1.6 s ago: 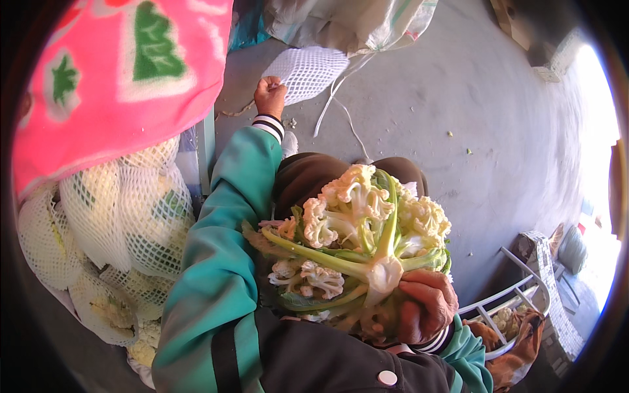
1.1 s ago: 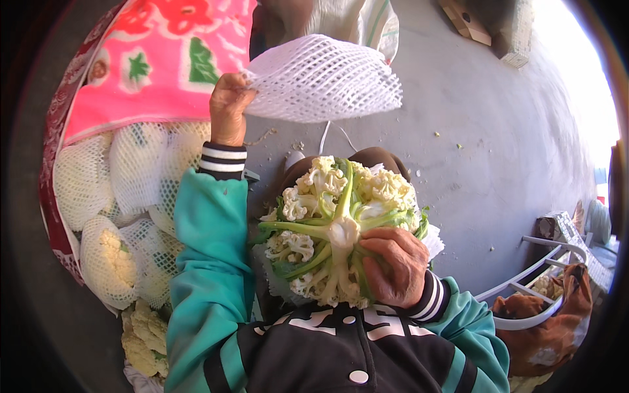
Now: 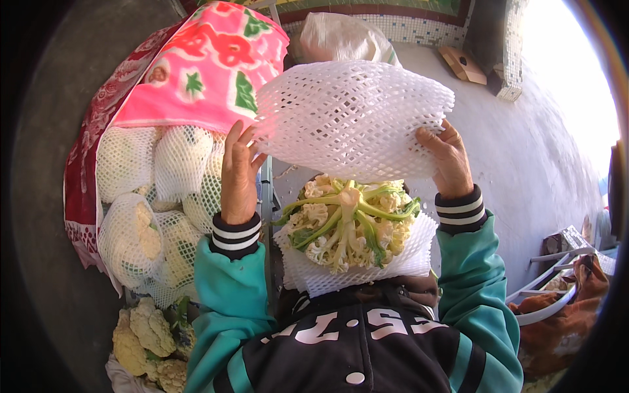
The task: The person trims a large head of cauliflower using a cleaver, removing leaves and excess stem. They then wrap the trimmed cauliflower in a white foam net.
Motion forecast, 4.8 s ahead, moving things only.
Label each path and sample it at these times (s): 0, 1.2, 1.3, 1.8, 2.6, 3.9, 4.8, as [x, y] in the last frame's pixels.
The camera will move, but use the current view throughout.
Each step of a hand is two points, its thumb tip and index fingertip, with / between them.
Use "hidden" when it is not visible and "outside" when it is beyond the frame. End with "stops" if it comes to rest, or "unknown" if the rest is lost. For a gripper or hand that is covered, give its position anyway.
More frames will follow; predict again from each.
large cauliflower head: [350, 218] [350, 218] [350, 218] [350, 218] [359, 230] [345, 237] [316, 211]
white foam net sleeve: [352, 120] [329, 129] [329, 130] [329, 136] [438, 166] [423, 196] [439, 198]
left hand: [232, 142]/[243, 121] [231, 130]/[248, 124] [232, 130]/[249, 124] [218, 126]/[234, 125] [354, 220]/[349, 195] [320, 247]/[330, 216] [287, 242]/[268, 191]
right hand: [419, 131]/[414, 115] [434, 90]/[419, 92] [433, 87]/[415, 92] [435, 90]/[429, 90] [478, 164]/[476, 158] [442, 197]/[448, 200] [456, 196]/[465, 191]

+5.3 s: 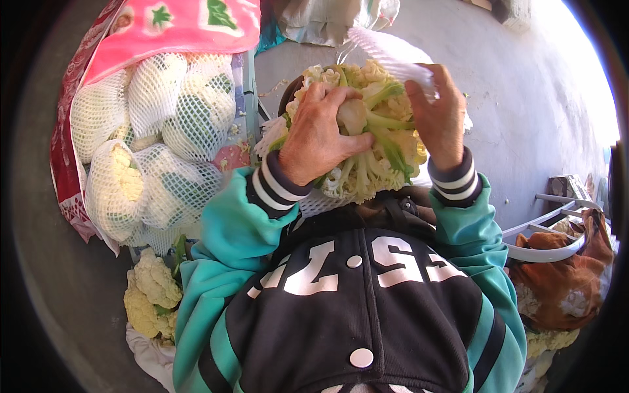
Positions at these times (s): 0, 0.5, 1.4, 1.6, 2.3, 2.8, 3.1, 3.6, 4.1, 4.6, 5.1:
large cauliflower head: [359, 130] [360, 130] [348, 133] [352, 130] [368, 126] [371, 126] [372, 128] [369, 127] [366, 130] [359, 111] [139, 120]
white foam net sleeve: [398, 54] [408, 61] [407, 61] [407, 59] [400, 54] [409, 54] [409, 58] [409, 58] [410, 60] [429, 66] [429, 62]
left hand: [365, 138]/[354, 96] [359, 132]/[353, 107] [246, 128]/[244, 116] [300, 110]/[300, 103] [375, 134]/[367, 86] [382, 126]/[369, 90] [365, 130]/[388, 81] [364, 132]/[382, 106] [388, 145]/[371, 118] [355, 142]/[320, 116] [154, 183]/[165, 158]
right hand: [410, 84]/[417, 71] [393, 91]/[400, 78] [394, 93]/[398, 79] [397, 97]/[400, 81] [428, 79]/[432, 74] [442, 82]/[443, 77] [438, 83]/[440, 78] [443, 85]/[442, 79] [442, 88]/[442, 79] [455, 88]/[456, 83] [479, 89]/[476, 79]

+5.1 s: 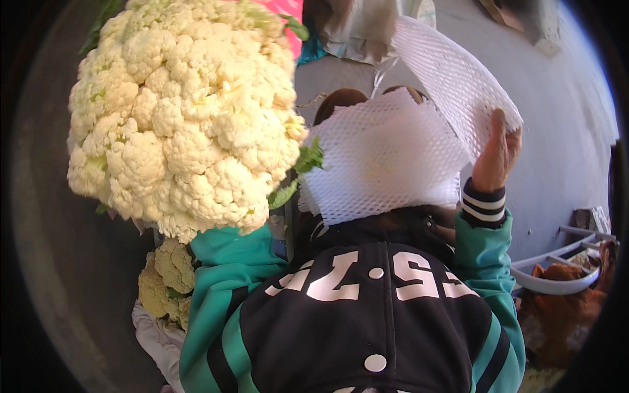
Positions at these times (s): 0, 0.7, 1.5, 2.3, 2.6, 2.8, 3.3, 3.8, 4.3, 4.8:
large cauliflower head: [185, 113] [335, 109] [371, 135] [366, 137] [364, 137] [364, 137] [364, 137] [350, 143] [354, 150] [350, 146]
white foam net sleeve: [454, 84] [426, 30] [393, 59] [427, 83] [457, 72] [422, 66] [389, 66] [402, 59] [365, 72] [367, 66]
left hand: [193, 168]/[204, 149] [297, 115]/[313, 106] [323, 129]/[329, 115] [293, 140]/[298, 113] [288, 100]/[287, 87] [342, 102]/[307, 56] [331, 69]/[330, 59] [304, 165]/[311, 164] [347, 189]/[355, 191] [349, 179]/[357, 184]
right hand: [501, 110]/[499, 101] [442, 100]/[422, 85] [449, 112]/[430, 99] [478, 88]/[466, 82] [496, 73]/[486, 61] [473, 56]/[454, 36] [442, 58]/[422, 38] [437, 67]/[417, 61] [387, 69]/[380, 70] [380, 57]/[376, 66]

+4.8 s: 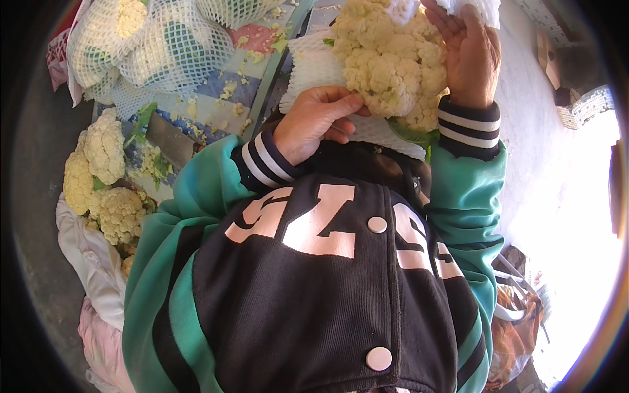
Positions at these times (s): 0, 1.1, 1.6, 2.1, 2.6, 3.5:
large cauliflower head: [391, 61] [393, 61] [392, 62] [394, 62] [397, 55] [404, 50]
white foam net sleeve: [452, 5] [456, 6] [485, 11] [487, 10] hidden hidden
left hand: [361, 95]/[364, 105] [366, 98]/[365, 104] [361, 95]/[366, 101] [352, 96]/[354, 93] [274, 55]/[288, 57] [384, 88]/[383, 86]
right hand: [471, 8]/[462, 11] [472, 6]/outside [471, 3]/outside [471, 1]/outside outside outside

